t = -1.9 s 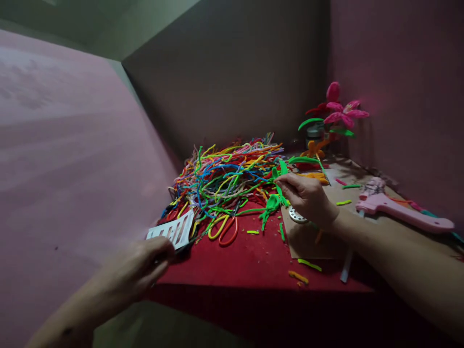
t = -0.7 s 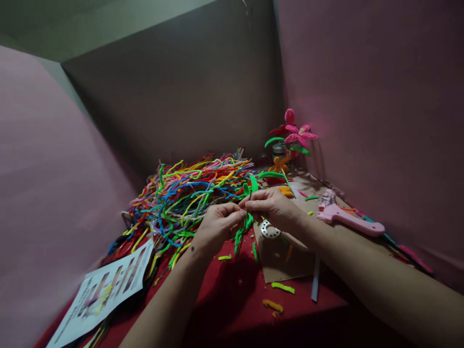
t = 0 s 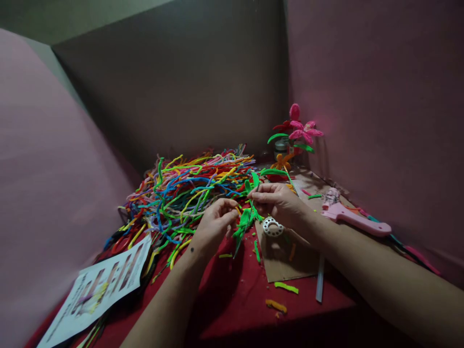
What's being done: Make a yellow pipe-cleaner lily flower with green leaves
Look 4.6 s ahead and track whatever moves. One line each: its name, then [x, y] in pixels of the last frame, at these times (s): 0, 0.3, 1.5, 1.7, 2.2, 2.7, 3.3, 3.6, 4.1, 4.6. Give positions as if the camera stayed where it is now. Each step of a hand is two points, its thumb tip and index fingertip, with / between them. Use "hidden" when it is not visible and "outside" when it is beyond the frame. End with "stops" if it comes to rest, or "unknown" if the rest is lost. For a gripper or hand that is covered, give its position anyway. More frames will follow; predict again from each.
dark floral stem wire: [244, 225] [251, 206] [250, 206] [248, 212] [247, 219] [255, 201] [259, 191] [260, 191] [253, 204] [258, 219]
thin binding wire: hidden hidden hidden hidden [250, 207] [231, 197] [194, 193] [239, 211] hidden hidden
left hand: [241, 211]/[237, 212] [255, 216]/[254, 222] [256, 216]/[252, 227] [247, 208]/[253, 218] [253, 220]/[252, 204] [217, 197]/[221, 198] [197, 191]/[201, 192] [239, 208]/[241, 220] [250, 206]/[255, 217] [228, 247]/[234, 236]
right hand: [253, 196]/[254, 198] [252, 195]/[258, 200] [250, 196]/[255, 203] [252, 190]/[257, 198] [254, 193]/[257, 194] [256, 191]/[260, 196] [264, 180]/[264, 185] [267, 182]/[263, 181] [255, 196]/[251, 192] [250, 201]/[251, 201]

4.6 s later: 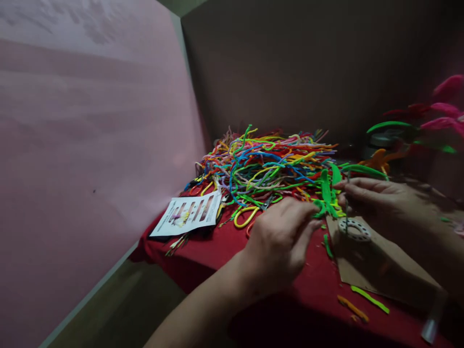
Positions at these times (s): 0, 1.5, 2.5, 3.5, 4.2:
dark floral stem wire: [347, 208] hidden hidden hidden [304, 262]
bunch of yellow-tipped flower stamens: hidden [179, 219] [175, 215] [274, 207] [295, 200]
left hand: [323, 220]/[327, 212] [174, 224]/[172, 230] [178, 211]/[174, 215] [276, 205]/[270, 208] [297, 205]/[292, 204]
right hand: [343, 185]/[339, 186] [287, 212]/[286, 210] unknown

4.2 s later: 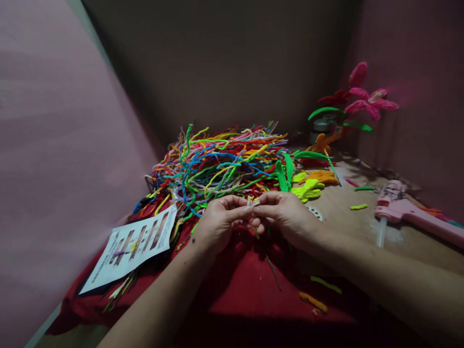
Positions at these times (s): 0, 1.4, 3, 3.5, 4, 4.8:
bunch of yellow-tipped flower stamens: [252, 203] [249, 201] [255, 215] [250, 210] [245, 206] [257, 207]
left hand: [254, 209]/[250, 208] [251, 202]/[243, 192] [260, 224]/[256, 214] unknown
right hand: [249, 209]/[255, 211] [257, 206]/[257, 206] [255, 184]/[258, 186] [125, 226]/[117, 233] [193, 190]/[188, 186] [259, 213]/[261, 213]

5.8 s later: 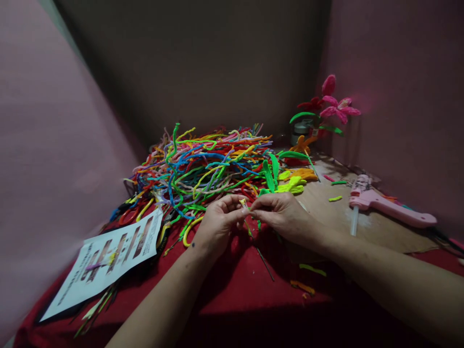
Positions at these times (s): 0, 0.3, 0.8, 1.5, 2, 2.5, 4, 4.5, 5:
bunch of yellow-tipped flower stamens: [245, 204] [247, 205] [249, 205] [245, 205] [246, 205] [247, 206] [284, 172] [277, 181] [274, 187]
thin binding wire: hidden hidden hidden hidden hidden hidden [282, 215] [262, 194] [265, 191]
left hand: [252, 210]/[247, 201] [251, 213]/[250, 207] [258, 212]/[252, 216] [252, 208]/[250, 213] [254, 208]/[251, 214] [255, 209]/[252, 215] [280, 226]/[280, 234] [263, 195]/[259, 195] [268, 195]/[265, 194]
right hand: [252, 212]/[249, 218] [253, 214]/[251, 218] [256, 212]/[252, 220] [254, 217]/[258, 221] [255, 216]/[257, 218] [257, 218]/[258, 217] [282, 170]/[282, 173] [274, 179]/[273, 182] [272, 186]/[268, 190]

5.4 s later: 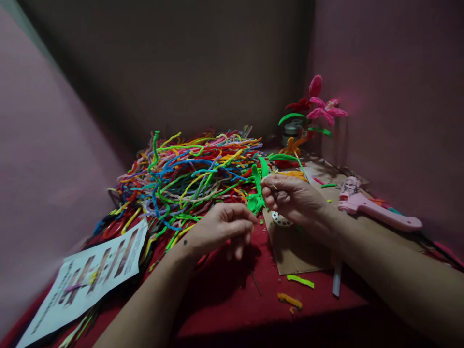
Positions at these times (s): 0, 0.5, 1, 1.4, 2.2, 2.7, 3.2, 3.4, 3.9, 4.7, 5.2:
bunch of yellow-tipped flower stamens: [273, 188] [255, 202] [252, 212] [253, 213] [246, 198] [247, 198] [247, 202] [251, 204] [256, 201] [256, 209] [249, 204]
thin binding wire: [269, 194] [249, 204] [246, 207] [247, 206] [247, 203] [249, 205] [249, 206] [249, 204] [251, 200] [251, 204] [247, 204]
left hand: [256, 231]/[259, 231] [253, 211]/[256, 217] [247, 214]/[249, 216] [251, 215]/[251, 221] [249, 205]/[248, 202] [251, 206]/[247, 203] [251, 207]/[245, 205] [254, 209]/[251, 198] [246, 207]/[253, 200] [242, 217]/[257, 204] [245, 213]/[251, 205]
right hand: [266, 183]/[266, 185] [254, 201]/[254, 202] [257, 207]/[245, 212] [253, 207]/[245, 210] [251, 204]/[251, 212] [253, 207]/[252, 215] [249, 205]/[255, 219] [251, 202]/[256, 211] [252, 201]/[255, 207] [261, 203]/[258, 213] [249, 209]/[252, 214]

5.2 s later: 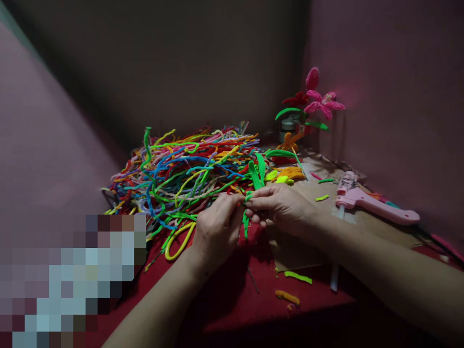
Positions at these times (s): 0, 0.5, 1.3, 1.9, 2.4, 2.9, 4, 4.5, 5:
bunch of yellow-tipped flower stamens: [245, 200] [244, 204] [246, 206] [244, 209] [248, 212] [248, 224] [243, 216] [243, 210] [245, 211]
thin binding wire: [244, 200] [243, 206] [245, 206] [239, 203] [247, 211] [247, 223] [242, 216] [242, 210] [244, 210]
left hand: [241, 210]/[247, 202] [246, 208]/[244, 201] [245, 210]/[247, 208] [238, 196]/[237, 199] [245, 214]/[251, 214] [243, 225]/[249, 233] [243, 215]/[245, 220] [244, 211]/[239, 222] [243, 214]/[245, 217]
right hand: [245, 206]/[248, 210] [250, 206]/[252, 215] [249, 212]/[252, 222] [248, 206]/[250, 215] [253, 217]/[252, 220] [251, 228]/[254, 231] [246, 217]/[250, 223] [253, 215]/[251, 224] [248, 213]/[248, 221]

